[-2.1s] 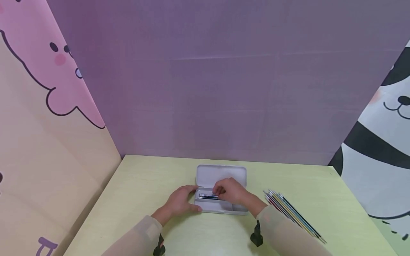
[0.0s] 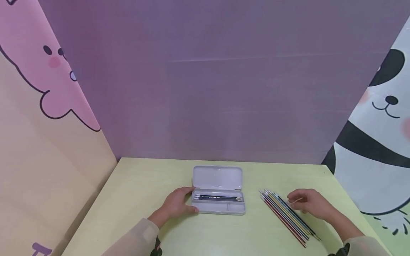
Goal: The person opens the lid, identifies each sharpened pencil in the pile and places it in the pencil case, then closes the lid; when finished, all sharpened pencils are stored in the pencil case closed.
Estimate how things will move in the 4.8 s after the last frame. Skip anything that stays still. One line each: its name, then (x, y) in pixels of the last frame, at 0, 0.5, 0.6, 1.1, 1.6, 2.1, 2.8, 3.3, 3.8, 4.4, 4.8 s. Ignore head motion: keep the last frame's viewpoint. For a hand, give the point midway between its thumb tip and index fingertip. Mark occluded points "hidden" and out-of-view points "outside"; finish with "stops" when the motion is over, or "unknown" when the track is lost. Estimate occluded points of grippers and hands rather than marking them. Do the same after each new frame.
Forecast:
black sharpened pencil: (297, 215) (297, 215) (297, 215) (297, 215) (298, 212) (281, 195) (228, 183) (219, 192) stops
right hand: (293, 199) (296, 203) (296, 203) (294, 203) (294, 202) (278, 187) (230, 178) (219, 187) (219, 193) (220, 193) (229, 187)

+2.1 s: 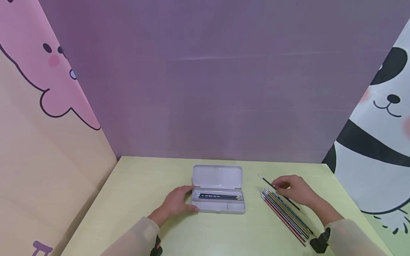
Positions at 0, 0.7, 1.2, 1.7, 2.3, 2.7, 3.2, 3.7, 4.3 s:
black sharpened pencil: (281, 194) (228, 182) (219, 190) stops
right hand: (278, 186) (230, 177) (219, 186) (219, 192) (220, 192) (229, 186) (261, 182) (284, 191) (292, 200)

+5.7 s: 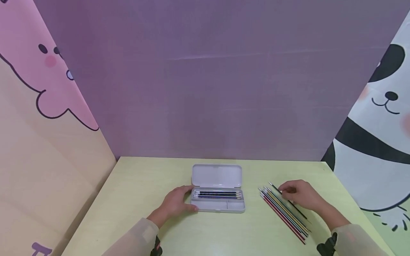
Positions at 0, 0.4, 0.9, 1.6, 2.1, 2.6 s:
blue sharpened pencil: (290, 202) (255, 183) (222, 185) (216, 192) stops
right hand: (284, 190) (254, 177) (222, 179) (218, 191) (218, 193) unknown

